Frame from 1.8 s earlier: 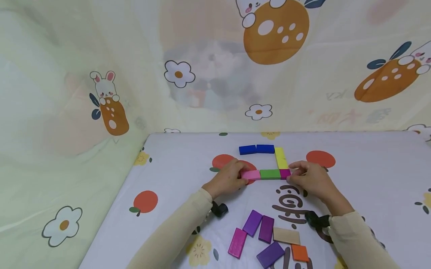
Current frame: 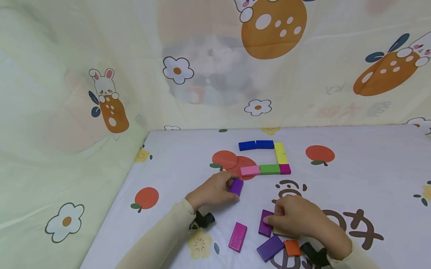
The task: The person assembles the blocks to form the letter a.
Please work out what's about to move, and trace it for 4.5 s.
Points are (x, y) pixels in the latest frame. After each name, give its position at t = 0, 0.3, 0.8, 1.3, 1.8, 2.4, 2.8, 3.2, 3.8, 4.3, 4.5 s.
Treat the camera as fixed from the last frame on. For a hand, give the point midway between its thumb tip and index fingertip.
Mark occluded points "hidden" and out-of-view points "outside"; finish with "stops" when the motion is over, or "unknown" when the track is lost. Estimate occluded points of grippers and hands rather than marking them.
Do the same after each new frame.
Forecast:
plum purple block: (265, 223) (263, 222) (255, 214) (254, 211) (253, 208) (251, 205) (251, 204) (249, 205) (248, 204) stops
left hand: (245, 187) (245, 185) (251, 174) stops
right hand: (277, 219) (271, 218) (261, 216) (259, 211) (258, 208) (256, 206) (255, 205) (254, 205) stops

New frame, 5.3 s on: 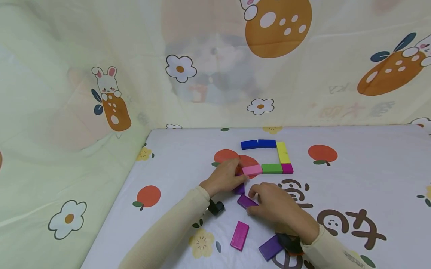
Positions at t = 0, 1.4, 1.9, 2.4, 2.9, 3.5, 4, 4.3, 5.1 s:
long magenta block: (240, 235) (246, 235) (257, 228) (264, 219) (268, 213) (272, 206) (273, 205) (271, 205) (273, 199)
left hand: (251, 172) (248, 187) (250, 189) (252, 199) (252, 197) (254, 194) (254, 173) (266, 170) (268, 167)
right hand: (253, 204) (254, 232) (263, 227) (271, 219) (275, 211) (279, 204) (277, 204) (273, 205) (277, 198)

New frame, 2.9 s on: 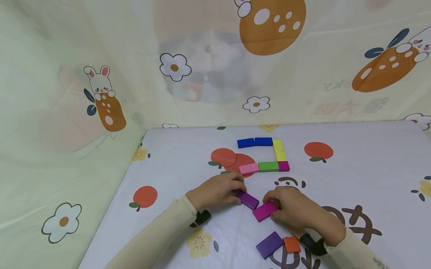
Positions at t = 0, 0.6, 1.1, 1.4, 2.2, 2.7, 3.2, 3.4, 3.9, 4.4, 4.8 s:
long magenta block: (265, 211) (269, 204) (270, 203) (268, 203) (270, 197) (271, 197) (272, 198) (273, 198) (274, 198) (275, 201) (275, 202)
left hand: (249, 195) (251, 193) (251, 171) (262, 169) (265, 165) (259, 187) (254, 196) (255, 196) (258, 173) (268, 167) (266, 166)
right hand: (272, 209) (276, 202) (273, 202) (270, 203) (274, 196) (276, 197) (277, 199) (279, 200) (280, 199) (282, 203) (283, 182)

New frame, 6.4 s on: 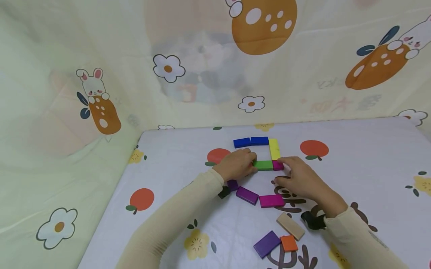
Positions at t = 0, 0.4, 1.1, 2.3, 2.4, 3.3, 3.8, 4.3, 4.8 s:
bright violet block: (232, 185) (232, 185) (232, 179) (231, 175) stops
dark indigo-purple block: (267, 244) (267, 244) (267, 244) (267, 244) (267, 244) (268, 247) (293, 199) (291, 185) (291, 187)
left hand: (262, 166) (244, 169) (243, 174) (266, 198) stops
right hand: (280, 171) (276, 200) (272, 197) (278, 221) (275, 231) (276, 247) (295, 202) (296, 188) (297, 186)

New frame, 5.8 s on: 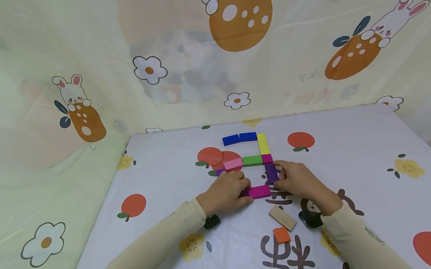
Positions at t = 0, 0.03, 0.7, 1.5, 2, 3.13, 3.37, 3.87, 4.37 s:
small orange block: (282, 235) (282, 235) (282, 235) (282, 235) (286, 238) (283, 190) (279, 189) (276, 188) (275, 187)
right hand: (278, 173) (278, 173) (278, 172) (281, 233) (287, 237) (286, 191) (284, 189) stops

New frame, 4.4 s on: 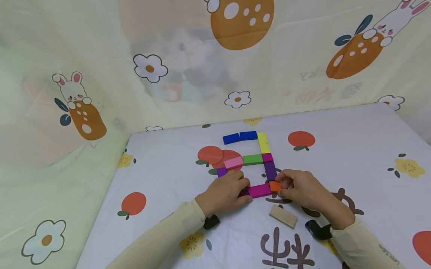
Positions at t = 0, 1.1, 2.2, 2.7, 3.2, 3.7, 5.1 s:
natural wood block: (284, 217) (282, 215) (295, 187) (294, 184) (294, 184) (293, 184) (289, 184)
right hand: (282, 186) (286, 214) (299, 188) (297, 184) (296, 184) (297, 185) (286, 185)

